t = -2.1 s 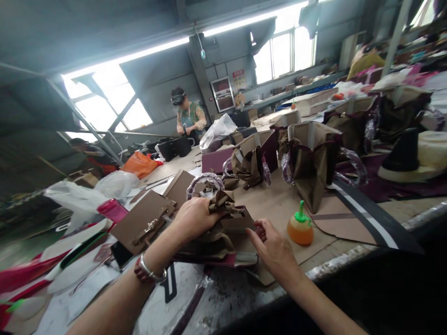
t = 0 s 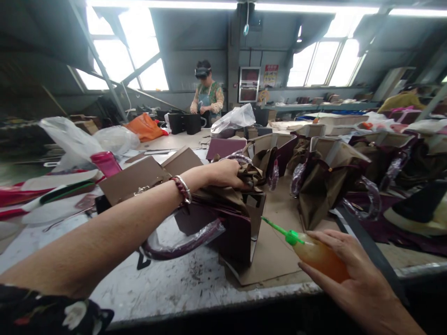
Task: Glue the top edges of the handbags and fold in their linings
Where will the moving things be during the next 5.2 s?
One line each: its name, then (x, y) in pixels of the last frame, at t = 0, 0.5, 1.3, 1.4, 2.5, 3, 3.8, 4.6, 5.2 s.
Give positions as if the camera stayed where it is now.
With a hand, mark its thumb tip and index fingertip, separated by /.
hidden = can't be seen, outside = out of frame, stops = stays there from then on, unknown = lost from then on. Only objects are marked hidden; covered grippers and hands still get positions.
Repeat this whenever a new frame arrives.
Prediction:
amber glue bottle with green nozzle: (320, 258) (308, 217) (308, 220) (308, 223) (294, 236) (306, 225) (292, 238) (304, 220) (299, 228)
right hand: (306, 259)/(310, 235) (301, 223)/(294, 202) (301, 227)/(297, 202) (300, 229)/(296, 205) (288, 242)/(284, 226) (299, 232)/(295, 207) (285, 242)/(283, 229) (297, 223)/(294, 206) (292, 232)/(289, 217)

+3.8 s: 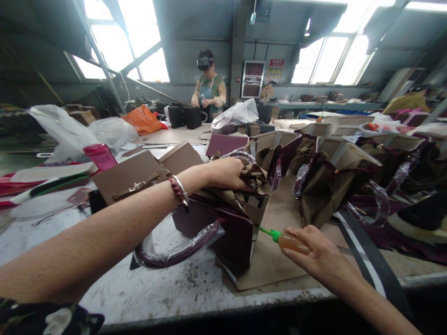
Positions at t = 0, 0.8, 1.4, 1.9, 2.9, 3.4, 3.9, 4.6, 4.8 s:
burgundy handbag with olive-brown lining: (223, 221) (224, 218) (224, 218) (224, 220) (220, 218) (209, 243) (206, 252) (199, 264) (199, 269)
amber glue bottle with green nozzle: (294, 243) (310, 226) (302, 232) (296, 242) (301, 249) (285, 255) (284, 253) (283, 265) (284, 264)
left hand: (254, 193)/(245, 185) (253, 191)/(242, 184) (252, 192)/(242, 184) (252, 194)/(243, 186) (249, 198)/(234, 192) (233, 220)/(219, 217) (228, 226)/(211, 224) (213, 235)/(206, 234) (210, 240)/(205, 239)
right hand: (287, 246)/(285, 232) (302, 229)/(299, 209) (295, 237)/(292, 220) (291, 245)/(285, 230) (292, 254)/(289, 234) (280, 258)/(278, 240) (280, 256)/(277, 240) (279, 269)/(273, 252) (280, 269)/(274, 252)

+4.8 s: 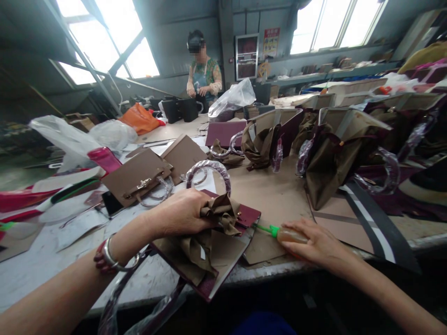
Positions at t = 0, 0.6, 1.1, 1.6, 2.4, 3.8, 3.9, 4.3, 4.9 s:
burgundy handbag with olive-brown lining: (208, 248) (207, 252) (206, 253) (205, 254) stops
amber glue bottle with green nozzle: (291, 238) (290, 243) (289, 240) (289, 249) (288, 259) (287, 280) (288, 277) (287, 277) (278, 334)
left hand: (215, 222)/(211, 222) (208, 230)/(206, 233) (207, 232)/(204, 232) (206, 233)/(205, 234) (204, 240)/(203, 240) (206, 252)/(203, 251) (207, 252)/(203, 251) (208, 252)/(203, 251) (207, 257)/(201, 254)
right hand: (287, 243)/(281, 228) (285, 244)/(280, 230) (284, 243)/(278, 229) (284, 252)/(276, 237) (281, 259)/(273, 244) (276, 284)/(270, 263) (278, 282)/(272, 262) (277, 280)/(272, 259) outside/(255, 307)

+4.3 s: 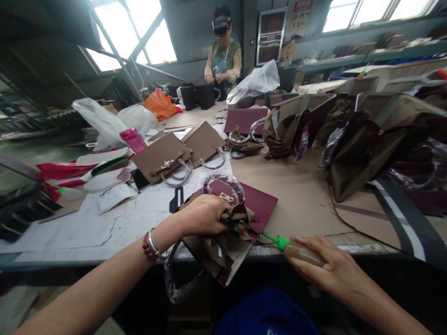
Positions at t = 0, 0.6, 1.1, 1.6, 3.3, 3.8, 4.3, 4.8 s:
amber glue bottle with green nozzle: (305, 257) (294, 301) (291, 295) (290, 295) (320, 300) (313, 214) (309, 218) (309, 218)
left hand: (231, 225)/(226, 223) (229, 229)/(223, 227) (228, 231)/(223, 228) (228, 234)/(223, 231) (232, 225)/(228, 223) (229, 220)/(224, 221) (229, 216)/(227, 216) (224, 215)/(223, 217)
right hand: (295, 257)/(289, 241) (283, 303)/(271, 277) (280, 303)/(270, 275) (279, 300)/(273, 272) (356, 309)/(312, 263) (306, 213)/(312, 205) (321, 232)/(325, 225) (246, 226)/(246, 240)

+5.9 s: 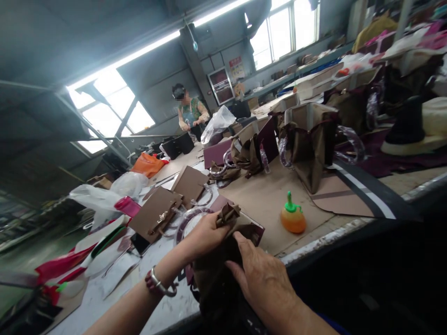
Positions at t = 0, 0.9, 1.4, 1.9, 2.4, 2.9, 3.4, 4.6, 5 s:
burgundy handbag with olive-brown lining: (220, 262) (218, 264) (216, 265) (212, 275) (213, 276) (215, 286) (214, 276) (221, 282) (222, 280)
left hand: (234, 223)/(233, 228) (233, 222)/(235, 222) (238, 222)/(237, 222) (222, 243)/(236, 199) (230, 241)/(241, 206) (234, 235)/(238, 234) (236, 228)/(237, 228) (233, 240)/(239, 243) (231, 241)/(243, 242)
right hand: (234, 262)/(233, 234) (220, 259)/(231, 216) (232, 230)/(228, 225) unknown

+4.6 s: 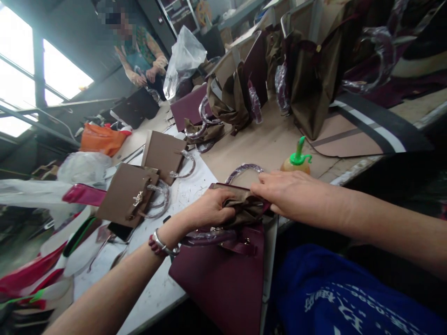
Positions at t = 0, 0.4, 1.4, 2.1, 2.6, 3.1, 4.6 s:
burgundy handbag with olive-brown lining: (225, 261) (225, 259) (224, 254) (222, 257) (223, 256) (222, 259) (226, 251)
left hand: (230, 211)/(238, 212) (228, 213)/(242, 210) (226, 212)/(247, 203) (227, 212)/(245, 207) (245, 215)/(240, 201) (250, 215)/(246, 209) (247, 200)/(246, 201)
right hand: (269, 201)/(259, 197) (250, 193)/(243, 192) (254, 205)/(243, 189) (256, 218)/(263, 226) (248, 211)/(258, 216) (265, 253)/(254, 226) (271, 215)/(261, 203)

